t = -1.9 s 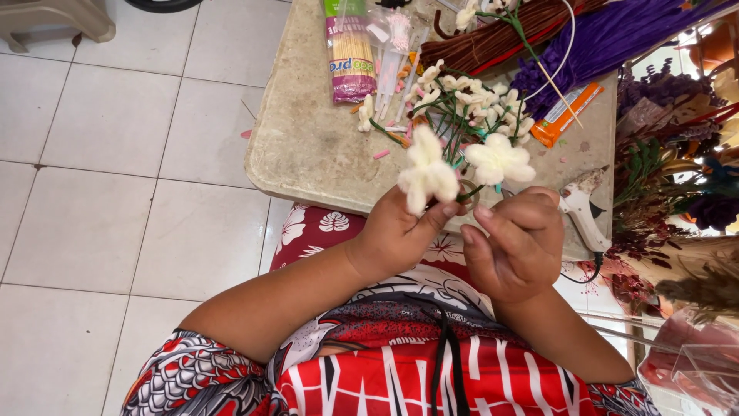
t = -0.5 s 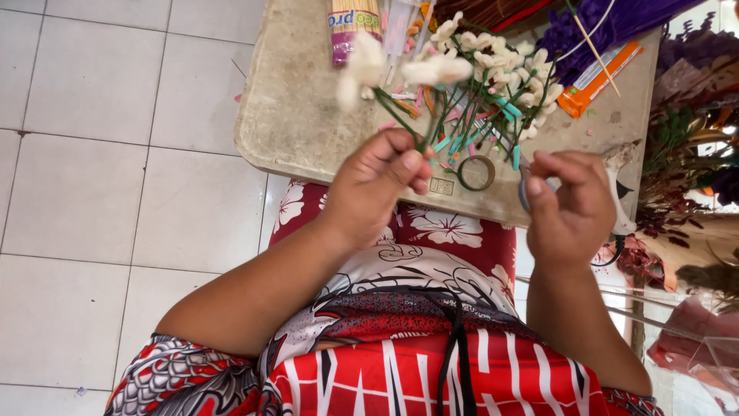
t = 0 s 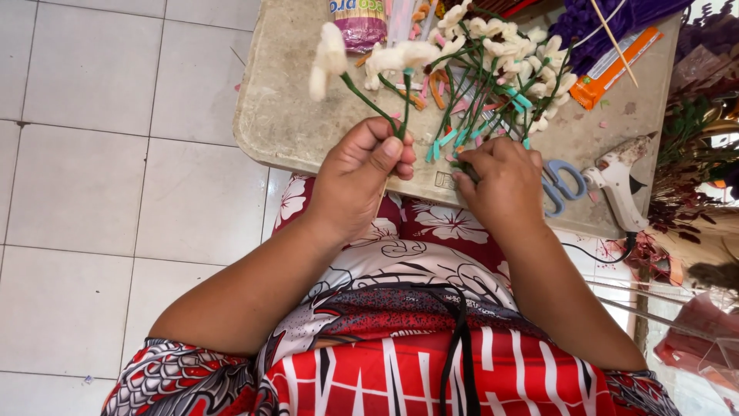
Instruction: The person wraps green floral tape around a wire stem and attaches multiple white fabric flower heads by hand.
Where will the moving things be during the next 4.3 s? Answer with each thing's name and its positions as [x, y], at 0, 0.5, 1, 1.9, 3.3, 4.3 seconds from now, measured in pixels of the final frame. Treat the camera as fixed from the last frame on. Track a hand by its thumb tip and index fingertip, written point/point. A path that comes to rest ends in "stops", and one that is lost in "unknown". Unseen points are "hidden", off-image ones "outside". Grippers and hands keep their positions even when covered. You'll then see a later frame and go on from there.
two-blossom white flower sprig on a skewer: [381, 110] [407, 118] [441, 120] [445, 131] [492, 144] [488, 125]
green floral tape roll: [464, 171] [501, 180] [505, 213] [475, 211] [473, 206] [460, 196]
left hand: [395, 139]/[405, 137] [417, 154]/[417, 153] [440, 173]/[444, 168] [440, 173]/[440, 177] [450, 179]/[451, 181] [444, 171]/[448, 163]
right hand: [459, 175]/[464, 160] [513, 180]/[518, 176] [512, 201]/[514, 193] [476, 197]/[481, 188] [468, 179]/[481, 156] [464, 170]/[475, 152]

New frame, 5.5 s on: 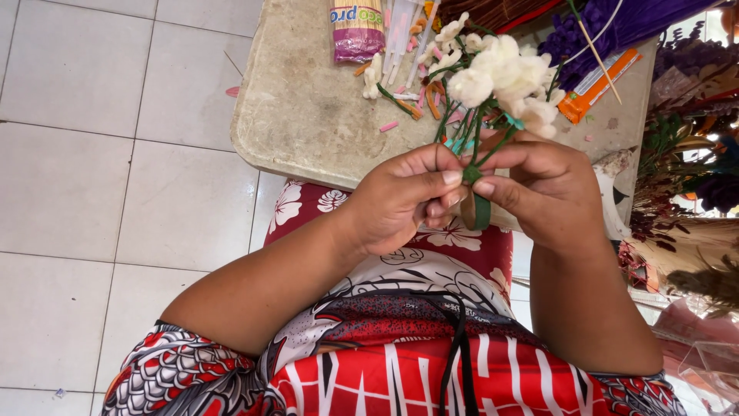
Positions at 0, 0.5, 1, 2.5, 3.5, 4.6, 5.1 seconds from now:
two-blossom white flower sprig on a skewer: [491, 121] [495, 117] [513, 136] [541, 148] [574, 144] [569, 150] [577, 165]
green floral tape roll: [476, 209] [454, 210] [481, 208] [490, 203] [508, 201] [510, 213] [514, 213]
left hand: [456, 177]/[456, 179] [461, 169]/[460, 170] [463, 178]/[463, 177] [473, 182]/[467, 189] [494, 171]/[489, 191] [498, 183]/[488, 206] [511, 201]/[509, 162]
right hand: [478, 185]/[481, 167] [460, 185]/[475, 158] [486, 175]/[487, 166] [485, 173]/[485, 162] [515, 180]/[539, 116] [511, 198]/[515, 163] [523, 177]/[528, 165]

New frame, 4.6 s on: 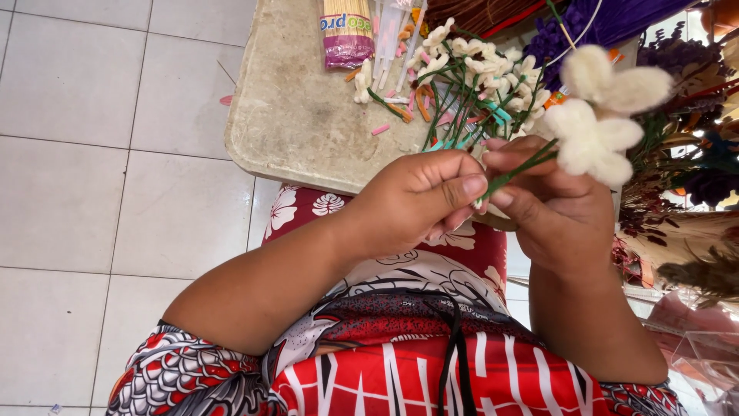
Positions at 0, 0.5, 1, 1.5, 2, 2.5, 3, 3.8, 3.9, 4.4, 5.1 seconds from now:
two-blossom white flower sprig on a skewer: [548, 150] [557, 164] [575, 172] [554, 162] [551, 178] [568, 172] [545, 146] [558, 162] [564, 167] [547, 153] [570, 148]
green floral tape roll: [497, 213] [500, 212] [496, 216] [498, 220] [497, 235] [494, 219] [490, 204] [489, 207] [484, 209] [483, 223] [494, 207]
left hand: [482, 183]/[473, 206] [494, 200]/[491, 163] [484, 189]/[479, 211] [490, 204]/[485, 183] [479, 200]/[474, 225] [494, 202]/[493, 170] [479, 184]/[476, 194] [485, 188]/[481, 172] [481, 189]/[484, 178] [481, 187]/[474, 205] [485, 193]/[483, 181]
right hand: [497, 198]/[499, 164] [507, 177]/[511, 165] [502, 195]/[501, 178] [506, 188]/[505, 191] [494, 208]/[484, 184] [505, 177]/[510, 167] [496, 186]/[496, 177] [499, 174]/[490, 170] [505, 177]/[497, 172] [494, 196]/[499, 189] [510, 175]/[504, 170]

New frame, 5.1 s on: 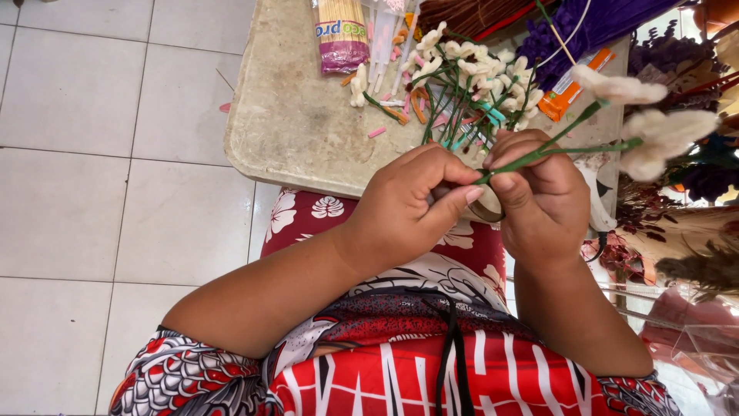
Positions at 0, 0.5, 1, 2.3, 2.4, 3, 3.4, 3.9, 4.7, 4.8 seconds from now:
two-blossom white flower sprig on a skewer: [557, 147] [556, 150] [564, 155] [538, 131] [536, 128] [519, 123] [502, 123] [513, 124] [518, 166] [513, 144]
green floral tape roll: [486, 206] [497, 212] [486, 212] [473, 206] [479, 213] [454, 200] [457, 195] [457, 195] [454, 207] [448, 196]
left hand: [476, 192]/[474, 180] [477, 192]/[483, 199] [472, 199]/[468, 202] [467, 191]/[451, 186] [463, 189]/[452, 190] [446, 173]/[449, 170] [448, 180]/[443, 168] [441, 173]/[442, 169] [457, 188]/[434, 169] [449, 173]/[428, 161]
right hand: [499, 174]/[495, 169] [499, 187]/[491, 181] [500, 192]/[497, 178] [482, 183]/[483, 175] [482, 188]/[483, 180] [463, 176]/[467, 177] [459, 172]/[460, 173] [459, 171]/[460, 167] [452, 175]/[442, 183] [449, 170]/[438, 174]

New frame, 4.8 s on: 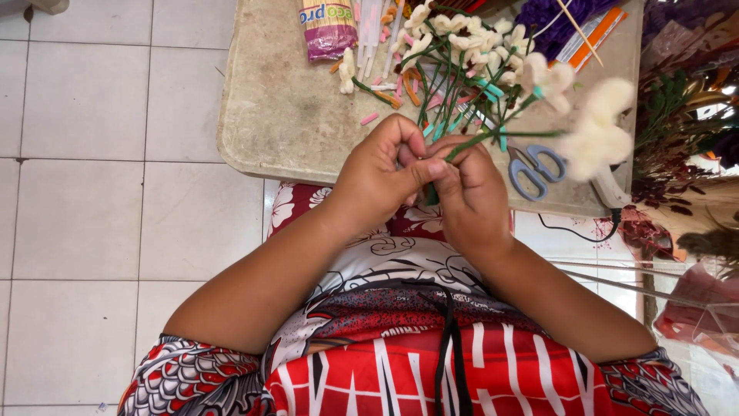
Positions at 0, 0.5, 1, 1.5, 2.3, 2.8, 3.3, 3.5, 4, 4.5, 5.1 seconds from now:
two-blossom white flower sprig on a skewer: [508, 129] [465, 103] [455, 93] [462, 115] [482, 127] [477, 121] [493, 139] [497, 152] [490, 149] [498, 170] [533, 171]
green floral tape roll: [431, 193] [432, 189] [428, 181] [434, 168] [442, 150] stops
left hand: [441, 164]/[420, 153] [431, 145]/[416, 147] [411, 133]/[399, 134] [414, 158]/[413, 145] [432, 175]/[436, 175] [424, 166]/[433, 166] [440, 181]/[442, 182] [445, 188]/[445, 187] [441, 186]/[443, 180] [446, 189]/[450, 177] [460, 208]/[461, 152]
right hand: [440, 161]/[431, 166] [457, 161]/[429, 154] [427, 178]/[435, 180] [417, 164]/[412, 143] [452, 153]/[462, 116] [462, 138]/[467, 133] [482, 163]/[507, 130] [482, 162]/[514, 155] [470, 166]/[514, 120] [506, 179]/[501, 170] [495, 176]/[494, 167]

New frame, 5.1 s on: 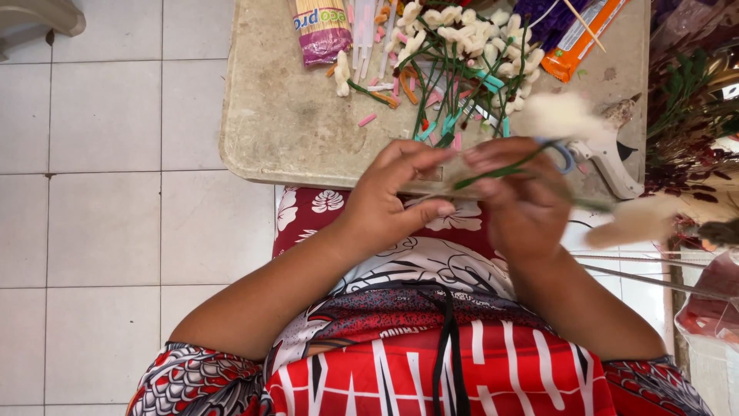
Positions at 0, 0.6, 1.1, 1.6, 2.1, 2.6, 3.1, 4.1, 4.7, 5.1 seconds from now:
two-blossom white flower sprig on a skewer: [522, 168] [643, 176] [630, 168] [618, 164] [562, 164] [520, 175] [530, 166] [503, 150] stops
single white flower with green stem: [349, 82] [349, 82] [349, 82] [356, 102] [411, 150] [436, 176] [454, 147] [433, 111] [436, 125] [420, 133]
left hand: [451, 208]/[448, 151] [285, 25]/[278, 49] [316, 92]/[330, 40] [344, 110]/[336, 93] [399, 156]/[422, 141] [416, 180]/[441, 165] [415, 162]/[450, 151] [455, 160]/[458, 161] [467, 165]/[461, 163] [465, 171]/[453, 170]
right hand: [483, 175]/[482, 165] [631, 183]/[653, 179] [600, 183]/[620, 175] [581, 183]/[593, 175] [515, 193]/[532, 183] [478, 192]/[489, 182] [488, 179]/[495, 172] [472, 180]/[478, 152] [472, 183]/[487, 170] [476, 183]/[492, 168]

